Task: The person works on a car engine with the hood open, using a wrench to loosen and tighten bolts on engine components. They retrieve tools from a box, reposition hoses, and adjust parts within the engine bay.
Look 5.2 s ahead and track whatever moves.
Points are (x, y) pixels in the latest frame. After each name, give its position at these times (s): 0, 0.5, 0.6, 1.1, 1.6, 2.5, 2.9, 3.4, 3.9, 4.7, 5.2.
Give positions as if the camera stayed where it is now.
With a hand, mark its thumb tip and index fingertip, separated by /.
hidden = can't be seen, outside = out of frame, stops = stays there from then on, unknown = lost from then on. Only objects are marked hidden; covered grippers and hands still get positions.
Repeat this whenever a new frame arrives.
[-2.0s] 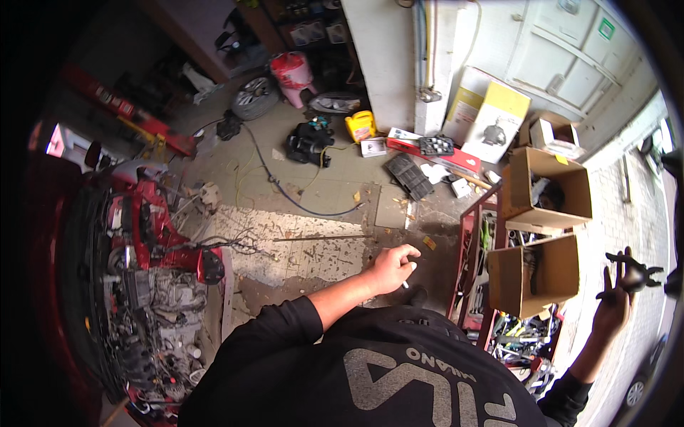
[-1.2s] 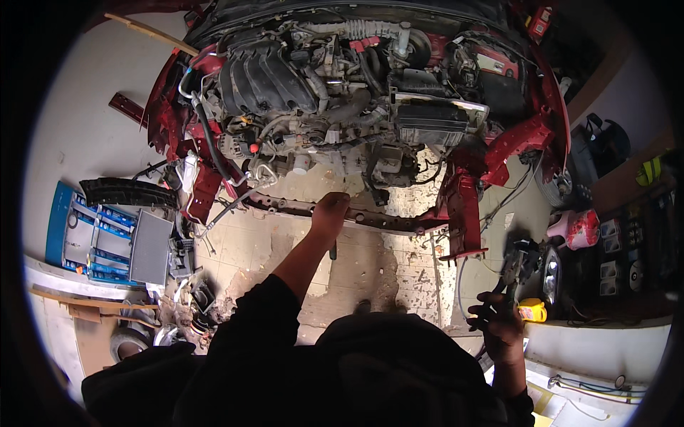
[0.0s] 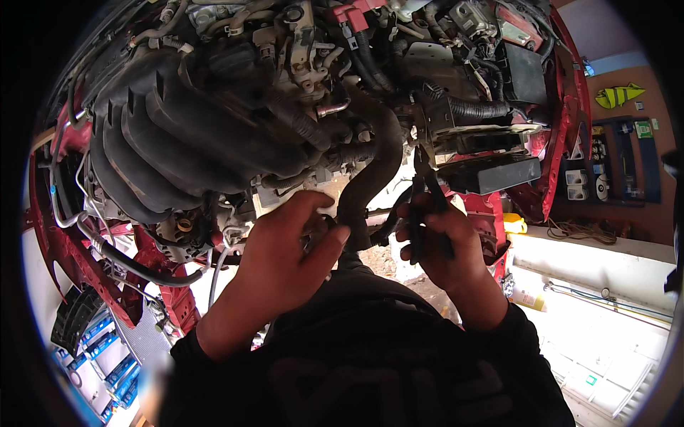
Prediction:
dark-handled pliers: (423, 190) (422, 178) (410, 201) (408, 193) (411, 204) (395, 191) (400, 191) (413, 187) (426, 187) (437, 224) (483, 325)
ratchet wrench with socket: (325, 223) (376, 206) (375, 207) (352, 218) (322, 232) (311, 197) (312, 193) (312, 192) (307, 198) (311, 231) hidden
thick black radiator hose: (376, 171) (384, 165) (381, 164) (375, 162) (375, 155) (369, 140) (367, 140) (366, 139) (371, 142) (382, 157) hidden
left hand: (346, 234)/(329, 206) (371, 218)/(357, 178) (364, 217)/(353, 175) (352, 208)/(339, 168) (347, 183)/(334, 159) (337, 145)/(336, 127) (337, 142)/(335, 124) (336, 144)/(331, 125) (330, 152)/(330, 128) (336, 198)/(337, 162) (353, 164)/(346, 143)
right hand: (436, 215)/(417, 197) (424, 217)/(411, 198) (411, 232)/(400, 218) (417, 227)/(408, 212) (417, 250)/(413, 228) (394, 238)/(404, 221) (399, 230)/(410, 211) (401, 231)/(409, 220) (415, 219)/(413, 215) (417, 272)/(422, 258) (470, 320)/(468, 323)

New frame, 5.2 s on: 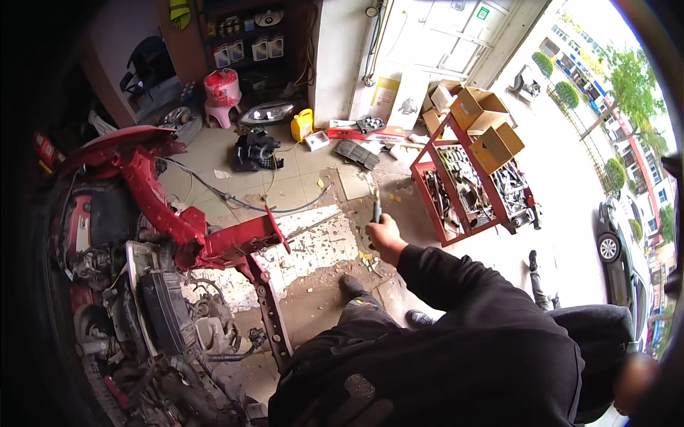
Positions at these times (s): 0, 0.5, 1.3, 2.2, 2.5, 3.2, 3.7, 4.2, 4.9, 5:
dark-handled pliers: (376, 209) (502, 175) hidden hidden hidden hidden hidden hidden hidden hidden
ratchet wrench with socket: hidden hidden hidden (231, 363) (221, 359) (210, 367) (192, 375) (198, 376) (175, 391) (186, 392)
thick black radiator hose: hidden hidden hidden (198, 407) (198, 407) (174, 413) (152, 404) (152, 408) stops
left hand: outside/(183, 426) (320, 259)/(318, 251) (506, 201)/(511, 191) (217, 372)/(206, 369) (244, 426)/(234, 419) (157, 390)/(166, 362) (143, 384)/(168, 369) stops
right hand: (368, 229)/(373, 228) (498, 174)/(511, 179) (392, 42)/(387, 38) (255, 348)/(259, 349) (234, 358)/(242, 355) (216, 365)/(232, 367) (202, 378)/(217, 381) (207, 377)/(220, 377) (177, 396)/(179, 397) (193, 403)/(192, 403)

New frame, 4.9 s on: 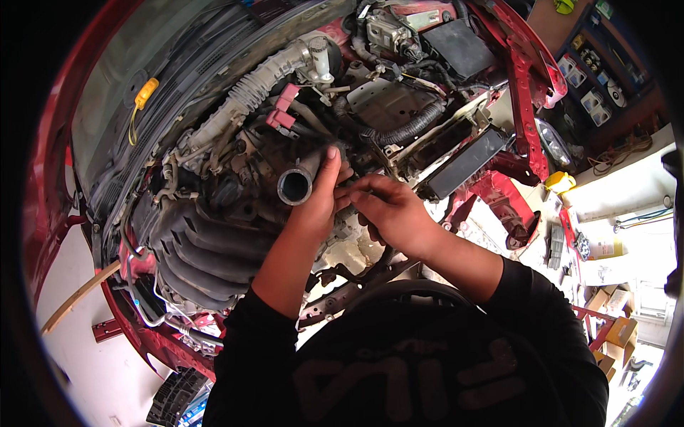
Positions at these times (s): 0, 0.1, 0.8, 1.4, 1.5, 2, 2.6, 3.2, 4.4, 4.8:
ratchet wrench with socket: (358, 193) (361, 206) (360, 209) (364, 190) (366, 196) (375, 202) (355, 194) (376, 206) stops
left hand: (325, 149)/(343, 160) (331, 150)/(345, 162) (330, 154)/(346, 164) (325, 150)/(350, 165) (324, 150)/(349, 165) (328, 152)/(349, 164) (328, 150)/(348, 159) (330, 149)/(351, 162) (332, 151)/(352, 164) (353, 163)/(351, 169)
right hand: (355, 200)/(348, 200) (352, 220)/(347, 217) (358, 215)/(354, 211) (382, 209)/(366, 210) (378, 192)/(364, 210) (373, 227)/(375, 225) (375, 190)/(366, 202) (369, 206)/(375, 223) (369, 212)/(376, 221) (387, 237)/(380, 233)

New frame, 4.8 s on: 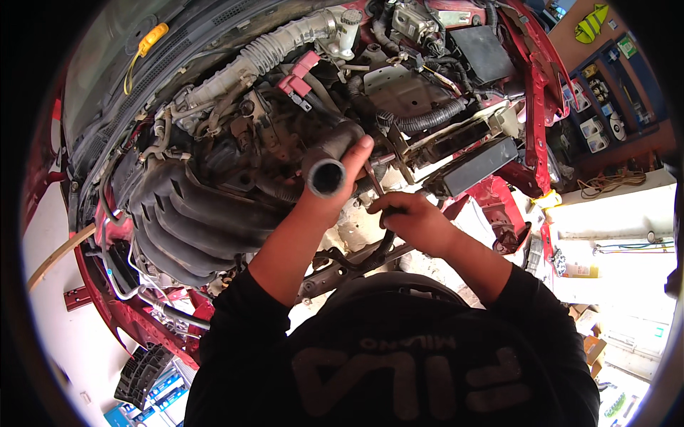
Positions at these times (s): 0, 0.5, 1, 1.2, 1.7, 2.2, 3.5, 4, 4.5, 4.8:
ratchet wrench with socket: (378, 189) (379, 177) (377, 189) (377, 186) (375, 180) (383, 194) (376, 188) (370, 171) (375, 178) (376, 179)
thick black radiator hose: (329, 149) (330, 157) (334, 158) (327, 154) (327, 150) (327, 152) (316, 158) stops
left hand: (367, 144)/(362, 151) (363, 143)/(364, 149) (366, 145)/(371, 149) (363, 143)/(369, 155) (362, 140)/(363, 156) (362, 140)/(366, 150) (345, 142)/(356, 149) (352, 139)/(359, 138) (357, 142)/(360, 143) (350, 142)/(359, 146)
right hand: (386, 226)/(379, 221) (382, 185)/(372, 188) (381, 205)/(374, 205) (384, 177)/(376, 181) (380, 193)/(375, 198) (377, 211)/(376, 212) (372, 198)/(373, 210) (385, 186)/(376, 188) (383, 190)/(380, 195) (376, 197)/(373, 198)

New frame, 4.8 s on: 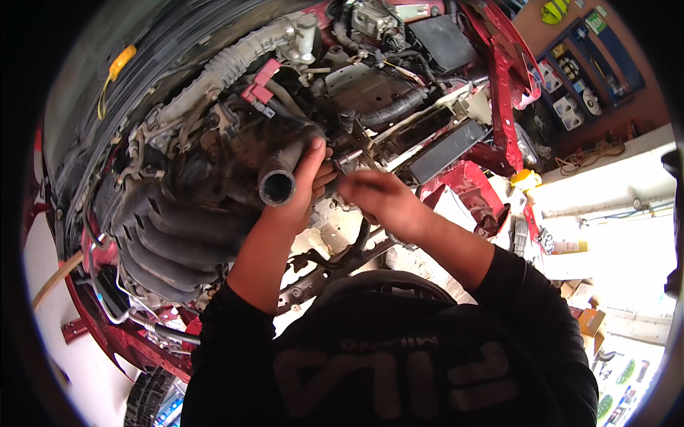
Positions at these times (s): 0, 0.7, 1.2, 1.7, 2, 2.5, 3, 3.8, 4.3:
ratchet wrench with socket: (343, 176) (343, 174) (329, 156) (352, 190) (336, 190) (420, 169) (512, 150) (441, 76) (458, 88)
thick black radiator hose: (284, 158) (275, 162) (279, 158) (276, 166) (294, 181) (321, 196) (327, 194) stops
black module box with metal bracket: (435, 143) (435, 143) (435, 143) (435, 143) (435, 143) (435, 143) (435, 143) (413, 125) (430, 136)
left hand: (315, 143)/(326, 146) (301, 141)/(325, 154) (306, 142)/(327, 150) (304, 141)/(324, 157) (323, 176)/(324, 167) (350, 230)/(350, 192) (306, 243)/(300, 213) (402, 155)/(372, 143) (408, 174)/(381, 149)
right hand: (345, 194)/(343, 195) (340, 192)/(336, 193) (338, 175)/(332, 179) (356, 217)/(356, 217) (343, 213)/(338, 210) (354, 221)/(345, 223) (491, 191)/(486, 170) (437, 131)/(436, 94) (461, 134)/(458, 102)

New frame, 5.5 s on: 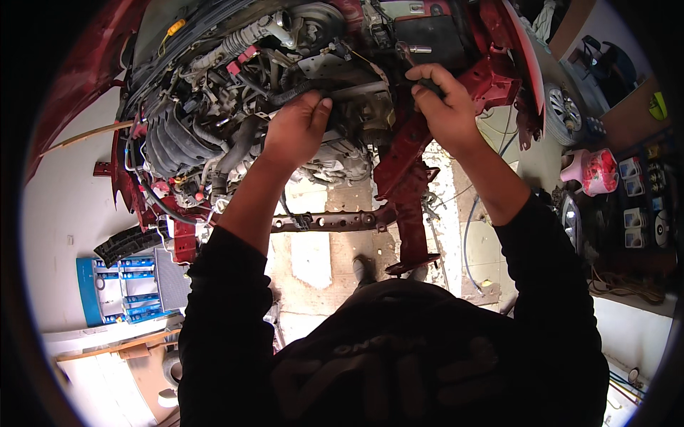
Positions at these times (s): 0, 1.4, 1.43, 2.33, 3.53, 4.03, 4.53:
ratchet wrench with socket: (415, 70) (361, 82) (364, 81) stops
black module box with metal bracket: (347, 96) (314, 144) (319, 146) (313, 145) (318, 148) (321, 146) (326, 145)
left hand: (328, 105)/(319, 111) (282, 168)/(287, 154) (284, 168)/(293, 158) (278, 122)/(307, 140) (300, 151)/(312, 153) (301, 147)/(313, 156) (302, 136)/(317, 156)
right hand: (415, 88)/(406, 75) (349, 113)/(350, 98) (351, 114)/(350, 98) (354, 108)/(349, 96) (350, 108)/(344, 97) (353, 109)/(348, 98) (355, 109)/(352, 98)

